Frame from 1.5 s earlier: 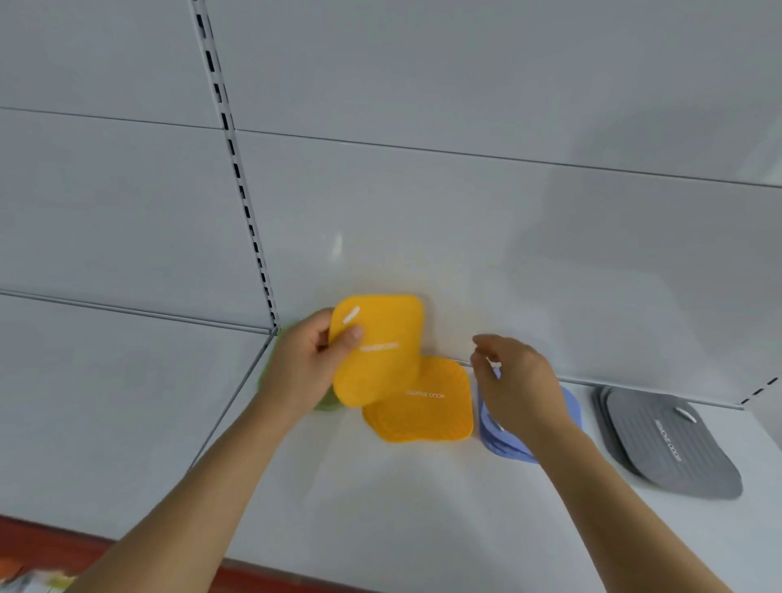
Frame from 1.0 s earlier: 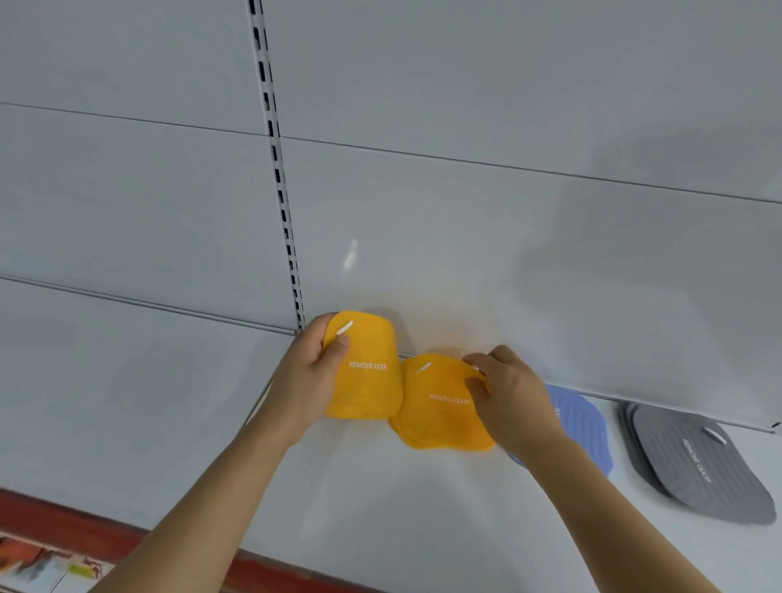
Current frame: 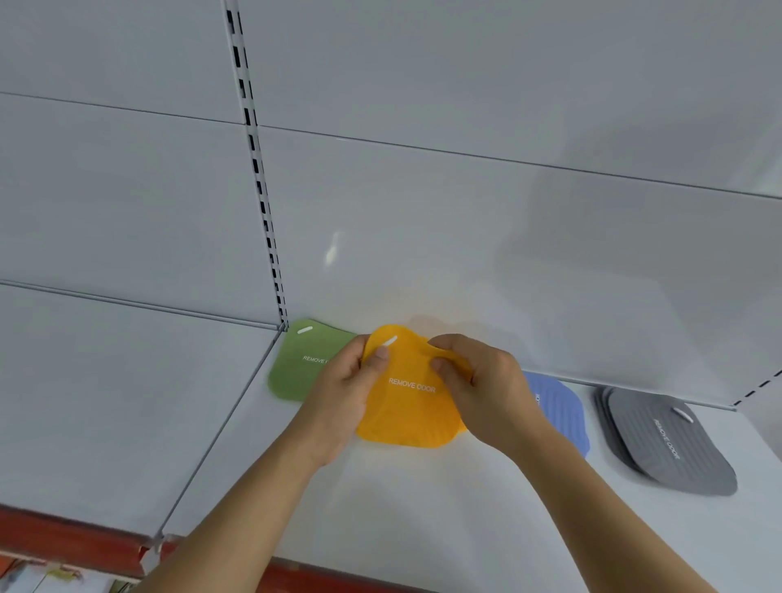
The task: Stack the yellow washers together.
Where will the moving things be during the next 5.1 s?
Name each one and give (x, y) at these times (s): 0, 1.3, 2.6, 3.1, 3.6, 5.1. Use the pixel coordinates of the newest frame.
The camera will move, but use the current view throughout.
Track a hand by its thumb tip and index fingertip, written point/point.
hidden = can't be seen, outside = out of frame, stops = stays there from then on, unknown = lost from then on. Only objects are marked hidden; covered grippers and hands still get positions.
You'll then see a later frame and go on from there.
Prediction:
yellow washer: (411, 386) (348, 378) (387, 403) (377, 397) hidden hidden
yellow washer: hidden (429, 390) (435, 408) (435, 408) (405, 415) (351, 382)
left hand: (385, 345)/(398, 341) (322, 329)/(336, 335) (407, 370)/(414, 357) (377, 371)/(399, 361) (387, 367)/(402, 368) (325, 336)/(339, 331)
right hand: (441, 361)/(427, 346) (447, 382)/(444, 357) (429, 387)/(445, 341) (460, 373)/(449, 371) (407, 371)/(407, 358) (468, 359)/(453, 355)

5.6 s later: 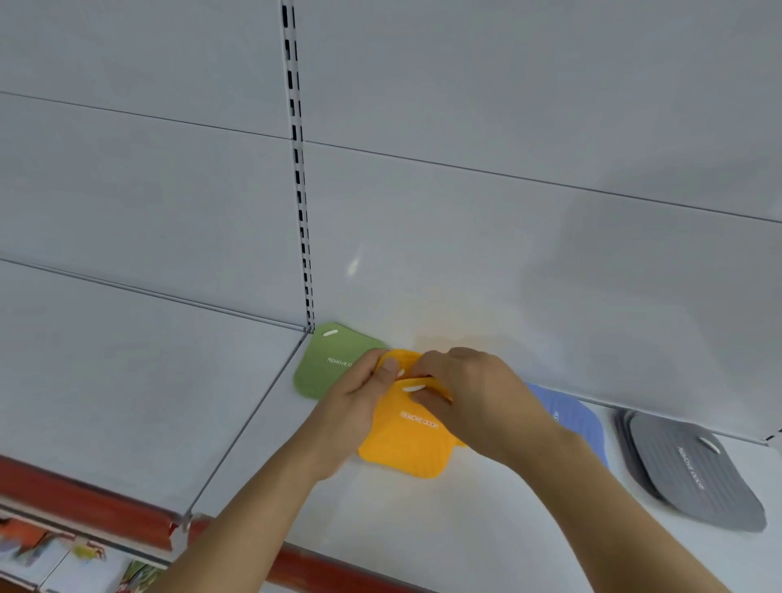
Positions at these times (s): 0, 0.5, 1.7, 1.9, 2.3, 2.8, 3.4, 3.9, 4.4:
yellow washer: (414, 424) (401, 423) (342, 392) (348, 383) (414, 363) hidden hidden hidden hidden
yellow washer: hidden hidden (444, 390) (474, 393) (427, 415) (429, 410) (431, 405) (444, 409) (443, 409)
left hand: (391, 358)/(412, 364) (385, 358)/(411, 366) (317, 342)/(325, 341) (322, 332)/(330, 333) (401, 359)/(409, 358) (403, 353)/(424, 361) (402, 407)/(411, 380) (409, 413)/(422, 393) (410, 407)/(426, 384)
right hand: (414, 393)/(411, 379) (393, 396)/(407, 378) (463, 371)/(464, 372) (497, 371)/(484, 371) (453, 401)/(444, 390) (439, 397)/(452, 394) (449, 418)/(453, 404) (467, 437)/(466, 416) (470, 439)/(460, 410)

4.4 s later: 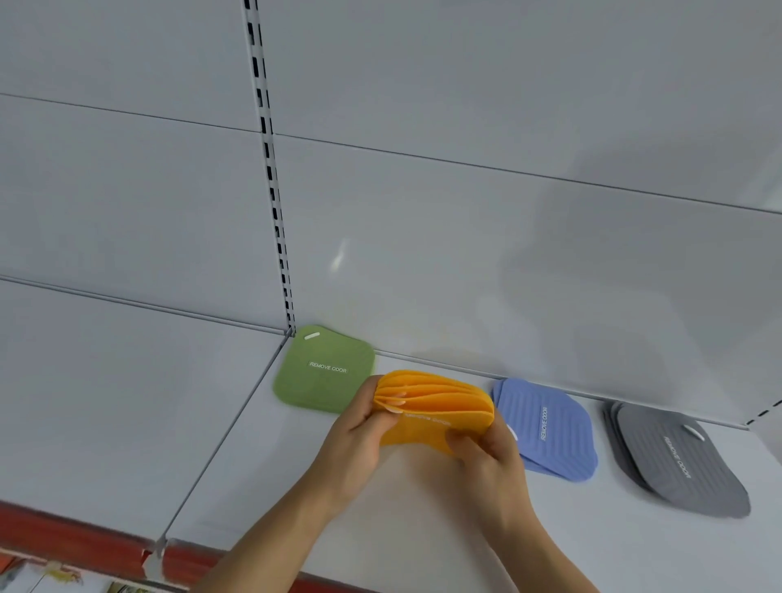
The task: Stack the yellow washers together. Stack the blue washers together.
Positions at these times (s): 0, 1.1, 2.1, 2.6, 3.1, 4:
yellow washer: (431, 412) (423, 387) (421, 389) (430, 395) stops
blue washer: (547, 427) (547, 427) (547, 427) (547, 427) (547, 427) (589, 413)
left hand: (397, 411)/(413, 386) (395, 370)/(391, 344) (405, 431)/(378, 396) (399, 433)/(371, 408) (506, 419)/(483, 411) (531, 402)/(533, 403)
right hand: (459, 440)/(448, 411) (451, 390)/(459, 368) (432, 434)/(453, 416) (436, 431)/(457, 416) (563, 443)/(571, 423) (560, 405)/(566, 361)

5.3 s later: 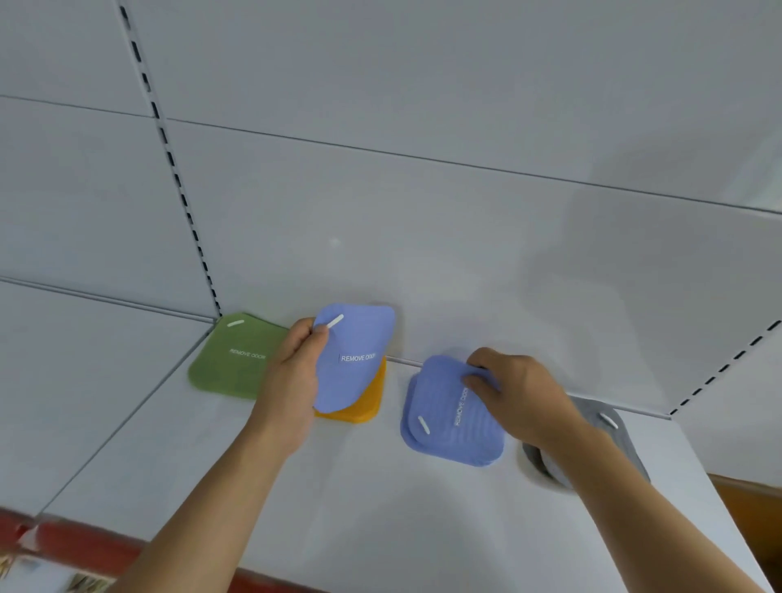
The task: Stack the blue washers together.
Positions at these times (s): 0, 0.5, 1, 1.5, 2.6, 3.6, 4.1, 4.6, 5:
blue washer: (353, 356) (386, 366) (401, 336) hidden hidden hidden hidden hidden hidden
blue washer: (456, 411) (446, 369) (432, 388) (408, 367) (381, 350) hidden hidden hidden hidden
blue washer: hidden (463, 432) (463, 432) (463, 432) (494, 381) (470, 383) (476, 400) (468, 393) (469, 387)
left hand: (331, 328)/(343, 326) (382, 343)/(403, 339) (389, 347)/(415, 366) (384, 335)/(393, 343) (355, 331)/(364, 321) (423, 361)/(441, 353) (439, 384)/(442, 371) (424, 381)/(429, 367) (426, 395)/(430, 374)
right hand: (473, 382)/(473, 379) (484, 364)/(485, 369) (469, 377)/(467, 378) (467, 395)/(475, 372) (527, 373)/(513, 372) (492, 385)/(494, 377) (493, 411)/(495, 393) (490, 414)/(490, 393) (489, 418)/(490, 396)

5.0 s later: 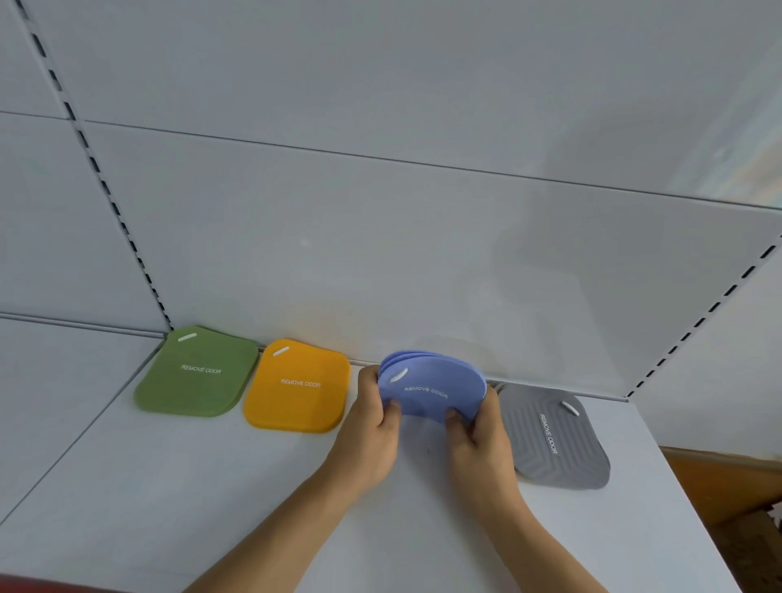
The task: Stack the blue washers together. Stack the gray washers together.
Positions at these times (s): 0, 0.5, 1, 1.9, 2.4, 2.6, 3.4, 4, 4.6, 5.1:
blue washer: (430, 389) (409, 392) (415, 404) (428, 395) stops
gray washer: (553, 435) (553, 435) (553, 435) (553, 435) (553, 435) (553, 435) (574, 440) (598, 402) (498, 410) (480, 409)
gray washer: hidden hidden hidden hidden hidden hidden hidden (624, 455) (624, 455) (654, 416)
left hand: (392, 398)/(395, 376) (368, 378)/(366, 373) (384, 398)/(374, 379) (390, 438)/(364, 428) (512, 445)/(486, 434) (520, 445)/(492, 443) (526, 401)/(515, 410) (538, 394)/(526, 403) (455, 379)/(457, 359) (437, 385)/(447, 363)
right hand: (456, 417)/(454, 394) (453, 404)/(449, 386) (456, 419)/(460, 416) (444, 447)/(461, 430) (561, 448)/(578, 433) (565, 452)/(573, 431) (579, 442)/(581, 434) (632, 389)/(626, 381) (549, 425)/(543, 396) (605, 392)/(590, 394)

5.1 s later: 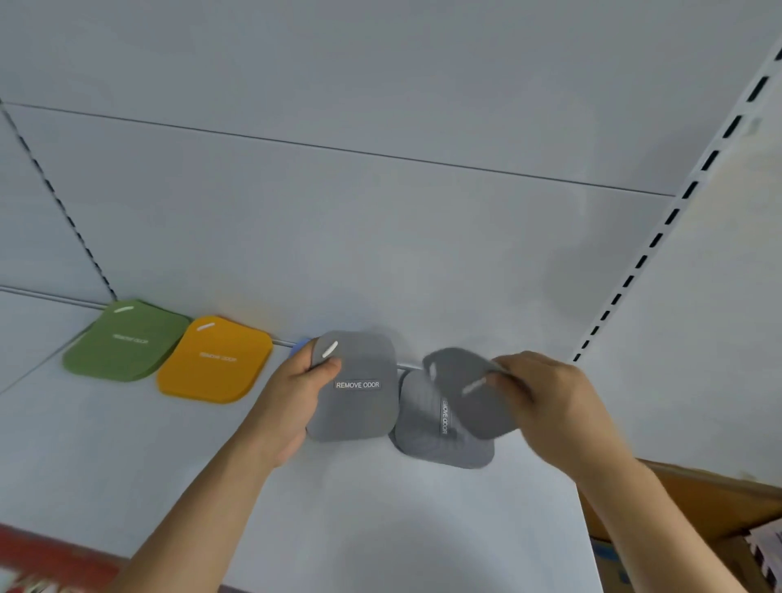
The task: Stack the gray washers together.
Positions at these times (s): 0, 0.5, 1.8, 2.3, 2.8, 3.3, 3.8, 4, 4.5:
gray washer: (353, 385) (361, 407) hidden hidden hidden hidden hidden hidden hidden
gray washer: (474, 391) (421, 404) (350, 394) hidden hidden hidden hidden hidden hidden
gray washer: (440, 428) hidden (455, 407) (422, 430) (417, 424) (371, 387) (354, 396) (347, 394) (359, 406)
gray washer: hidden hidden hidden hidden hidden (443, 419) (439, 415) (464, 388) (422, 412)
left hand: (339, 365)/(352, 345) (363, 370)/(397, 362) (329, 350)/(346, 346) (392, 366)/(421, 378) (383, 365)/(413, 370) (340, 348)/(356, 342) (327, 357)/(341, 348) (317, 354)/(334, 348) (363, 354)/(396, 363)
right hand: (499, 380)/(483, 382) (450, 401)/(442, 395) (485, 398)/(484, 394) (421, 402)/(407, 396) (435, 382)/(416, 370) (475, 400)/(481, 385) (472, 405)/(463, 396) (508, 378)/(493, 372) (462, 389)/(448, 378)

